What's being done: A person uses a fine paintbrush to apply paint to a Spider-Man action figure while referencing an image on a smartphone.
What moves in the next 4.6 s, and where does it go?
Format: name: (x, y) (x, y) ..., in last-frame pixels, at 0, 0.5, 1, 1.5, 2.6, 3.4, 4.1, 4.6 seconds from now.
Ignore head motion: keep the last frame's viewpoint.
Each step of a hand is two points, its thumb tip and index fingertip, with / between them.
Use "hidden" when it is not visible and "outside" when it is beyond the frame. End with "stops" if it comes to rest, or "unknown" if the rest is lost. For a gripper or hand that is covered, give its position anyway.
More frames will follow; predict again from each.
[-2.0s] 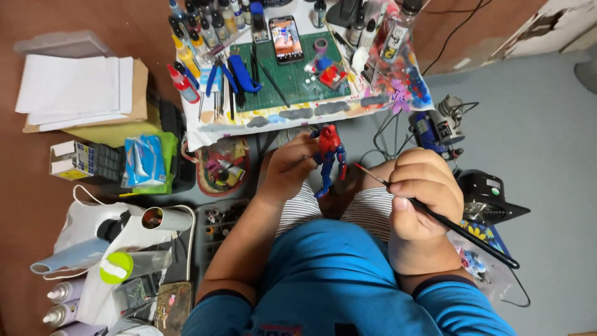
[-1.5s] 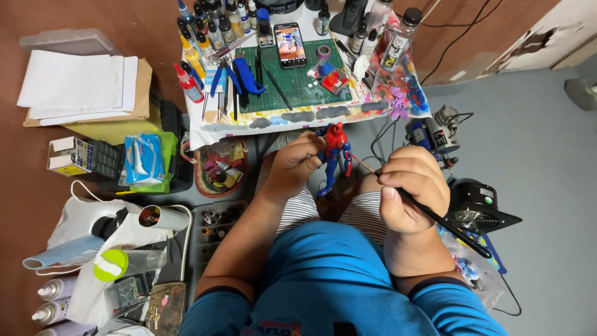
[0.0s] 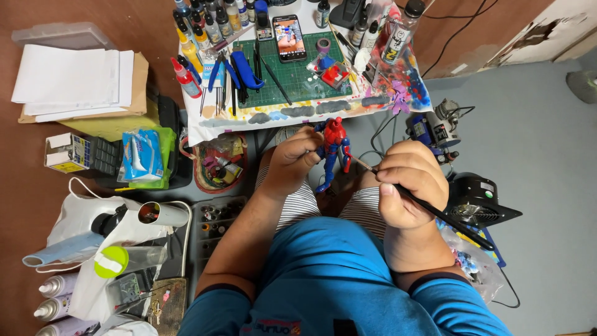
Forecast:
Spider-Man action figure: (332, 147) (332, 147) (332, 146) (333, 146) (320, 124) (305, 118) (282, 122) (288, 120)
fine black paintbrush: (423, 203) (424, 201) (428, 201) (425, 197) (453, 160) (427, 132) (372, 63) (375, 67)
left hand: (322, 150)/(320, 161) (321, 150)/(320, 162) (321, 150)/(320, 162) (323, 149)/(322, 161) (307, 136)/(311, 137) (298, 133)/(300, 134) (277, 133)/(282, 130) (282, 129)/(287, 133)
right hand: (383, 179)/(378, 177) (384, 179)/(380, 176) (387, 179)/(383, 176) (388, 176)/(382, 173) (424, 146)/(421, 145) (400, 118)/(403, 118) (357, 65)/(354, 67) (358, 68)/(352, 68)

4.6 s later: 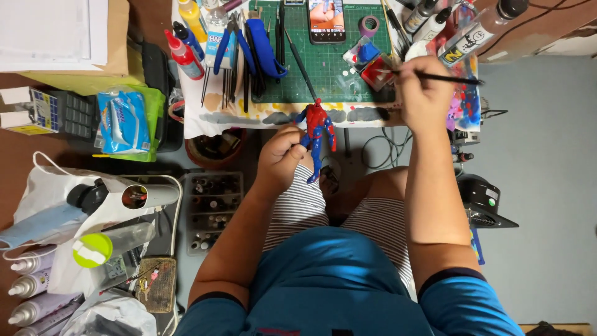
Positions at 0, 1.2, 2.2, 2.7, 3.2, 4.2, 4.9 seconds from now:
Spider-Man action figure: (313, 133) (339, 143) (350, 152) (350, 152) (345, 150) stops
fine black paintbrush: (432, 77) (456, 181) (461, 188) (461, 187) (459, 185) (460, 186) (465, 188)
left hand: (304, 146)/(309, 150) (327, 152)/(314, 160) (333, 161)/(331, 164) (334, 162)/(331, 166) (329, 160)/(324, 163) (336, 162)/(330, 167) (333, 163)/(329, 169)
right hand: (408, 72)/(402, 71) (429, 169)/(427, 160) (432, 171)/(428, 166) (432, 171)/(428, 165) (429, 171)/(425, 165) (429, 169)/(426, 164) (441, 172)/(437, 168)

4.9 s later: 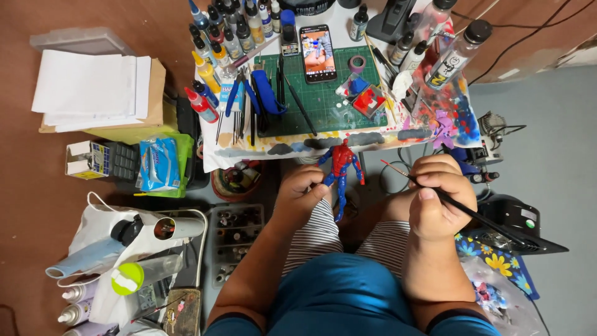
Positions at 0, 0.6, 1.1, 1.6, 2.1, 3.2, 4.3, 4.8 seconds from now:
Spider-Man action figure: (338, 174) (297, 132) (295, 120) (299, 116) (298, 115) stops
fine black paintbrush: (448, 200) (429, 155) (410, 130) (409, 125) (395, 116) (340, 61) (346, 62) (346, 72)
left hand: (327, 185)/(325, 192) (295, 141)/(293, 139) (288, 128)/(291, 125) (291, 120)/(294, 121) (286, 116)/(291, 118) (284, 124)/(287, 126) stops
right hand: (422, 186)/(421, 183) (408, 146)/(407, 144) (396, 126)/(396, 124) (398, 124)/(397, 124) (382, 113)/(384, 114) (331, 62)/(334, 60) (338, 64)/(337, 61) (338, 76)/(337, 78)

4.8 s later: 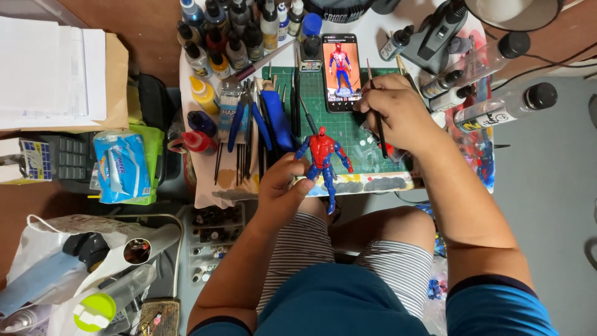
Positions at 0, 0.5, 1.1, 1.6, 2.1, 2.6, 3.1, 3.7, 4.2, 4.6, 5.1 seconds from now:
fine black paintbrush: (376, 106) (391, 95) (376, 88) (375, 88) (375, 92) (378, 90) (379, 90) (374, 89) (371, 90) (374, 91) (397, 97)
right hand: (365, 108)/(364, 111) (392, 95)/(378, 92) (378, 94)/(363, 88) (374, 99)/(363, 88) (374, 101)/(363, 95) (380, 98)/(367, 90) (380, 98)/(367, 88) (376, 99)/(361, 91) (370, 102)/(357, 89) (374, 96)/(359, 92) (396, 103)/(383, 97)

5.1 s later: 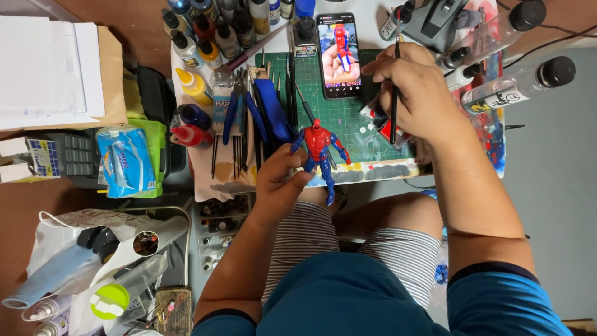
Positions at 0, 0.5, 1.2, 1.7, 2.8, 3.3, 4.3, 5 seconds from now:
Spider-Man action figure: (316, 155) (314, 155) (318, 164) (333, 172) (308, 143) (316, 152) (323, 162) (317, 164)
fine black paintbrush: (396, 79) (455, 143) (480, 222) (500, 263) (404, 93) (479, 176) (431, 256) (429, 256)
left hand: (309, 173)/(304, 175) (308, 174)/(307, 175) (311, 179)/(315, 181) (330, 179)/(339, 178) (308, 155)/(320, 152) (310, 159)/(317, 166) (322, 163)/(329, 158) (319, 165)/(333, 160)
right hand: (396, 86)/(381, 80) (436, 147)/(420, 133) (461, 213)/(463, 201) (473, 251)/(474, 235) (400, 95)/(388, 86) (472, 171)/(441, 143) (390, 238)/(390, 227) (392, 242)/(389, 230)

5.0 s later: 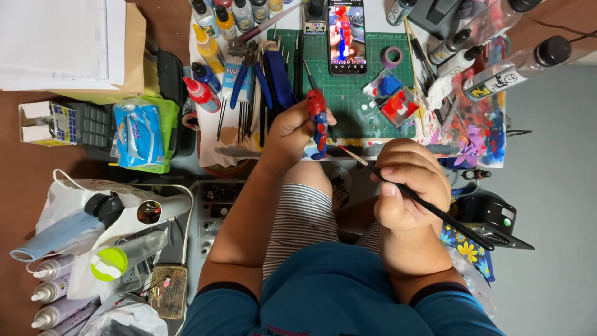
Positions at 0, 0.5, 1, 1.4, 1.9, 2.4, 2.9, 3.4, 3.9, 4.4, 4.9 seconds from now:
fine black paintbrush: (416, 198) (409, 194) (406, 193) (403, 190) (406, 190) (408, 192) (407, 192) (397, 187) (423, 176) (437, 128) (446, 174)
right hand: (382, 183)/(381, 176) (372, 176)/(372, 169) (363, 172)/(364, 165) (365, 169)/(365, 163) (366, 169)/(367, 162) (365, 170)/(366, 164) (363, 167)/(364, 161) (361, 169)/(361, 161) (403, 171)/(403, 160) (416, 118)/(415, 117) (417, 162)/(419, 154)

